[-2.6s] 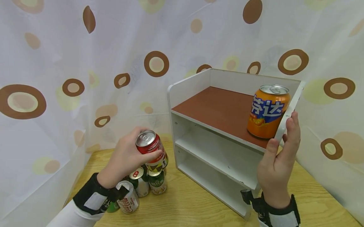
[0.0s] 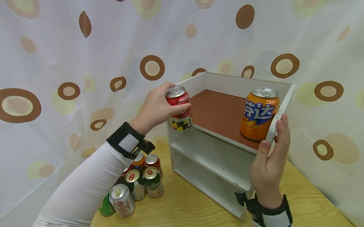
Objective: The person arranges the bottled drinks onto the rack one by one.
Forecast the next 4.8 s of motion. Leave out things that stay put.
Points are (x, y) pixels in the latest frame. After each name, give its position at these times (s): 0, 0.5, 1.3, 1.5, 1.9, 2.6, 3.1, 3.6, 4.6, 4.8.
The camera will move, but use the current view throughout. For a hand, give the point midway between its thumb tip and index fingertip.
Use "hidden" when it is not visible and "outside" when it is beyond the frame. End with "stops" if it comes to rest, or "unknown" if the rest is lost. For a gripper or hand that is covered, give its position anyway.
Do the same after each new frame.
red Coca-Cola can: (179, 108) (182, 107) (188, 104) (190, 103) (194, 102) (195, 102) (195, 102) (197, 101) (200, 101) (200, 101)
left hand: (188, 98) (191, 95) (197, 92) (199, 91) (202, 90) (200, 96) (199, 100) (199, 99) (199, 100) (200, 102)

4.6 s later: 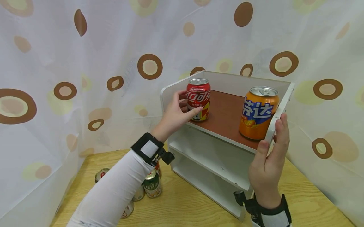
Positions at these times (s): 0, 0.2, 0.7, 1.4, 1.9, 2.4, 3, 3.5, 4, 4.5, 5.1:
red Coca-Cola can: (198, 100) (199, 100) (200, 100) (201, 99) (201, 100) (201, 100) (204, 100) (214, 102) (224, 104) (231, 106) (231, 106)
left hand: (198, 99) (199, 102) (200, 102) (197, 102) (198, 103) (198, 104) (201, 104) (209, 106) (218, 109) (225, 111) (225, 111)

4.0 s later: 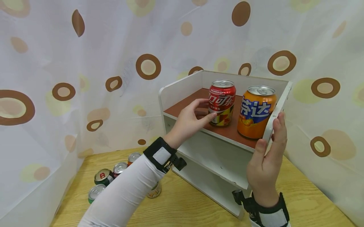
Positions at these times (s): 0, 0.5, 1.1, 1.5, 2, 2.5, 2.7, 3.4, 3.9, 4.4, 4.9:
red Coca-Cola can: (222, 103) (229, 105) stops
left hand: (216, 108) (223, 110) (223, 111) (214, 115) (194, 119) (171, 130) (162, 137) (145, 159) (139, 168) (128, 177) (114, 179)

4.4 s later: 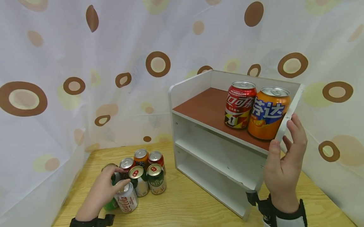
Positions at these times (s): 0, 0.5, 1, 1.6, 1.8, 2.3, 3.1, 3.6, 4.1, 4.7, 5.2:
green Sprite can: (109, 202) (109, 202) (109, 202) (109, 196) (109, 196) (108, 196) (107, 195) (102, 186) (103, 174) (115, 159) (127, 144)
left hand: (134, 173) (121, 174) (115, 180) (116, 183) (116, 183) (116, 187) (116, 186) (110, 178) (109, 165) (118, 151) (130, 136)

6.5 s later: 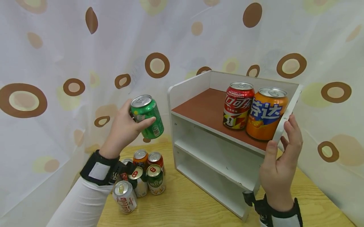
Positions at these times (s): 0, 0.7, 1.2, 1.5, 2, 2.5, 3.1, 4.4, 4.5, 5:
green Sprite can: (147, 117) (165, 111) (177, 107) (181, 105) (187, 107) (188, 106) (192, 103) (198, 100) (198, 100) (201, 97)
left hand: (154, 110) (172, 105) (183, 101) (189, 100) (195, 100) (196, 98) (199, 97) (205, 94) (206, 94) (208, 92)

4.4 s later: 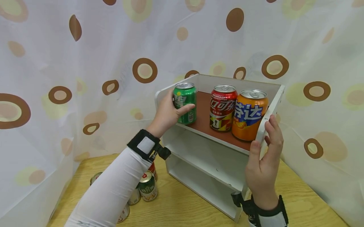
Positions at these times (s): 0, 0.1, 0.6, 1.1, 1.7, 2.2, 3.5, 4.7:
green Sprite can: (185, 103) (186, 103) (189, 101) (189, 101) (189, 101) (191, 100) (201, 102) (201, 102)
left hand: (192, 97) (193, 97) (195, 95) (194, 98) (188, 104) (189, 104) (200, 106) (163, 132)

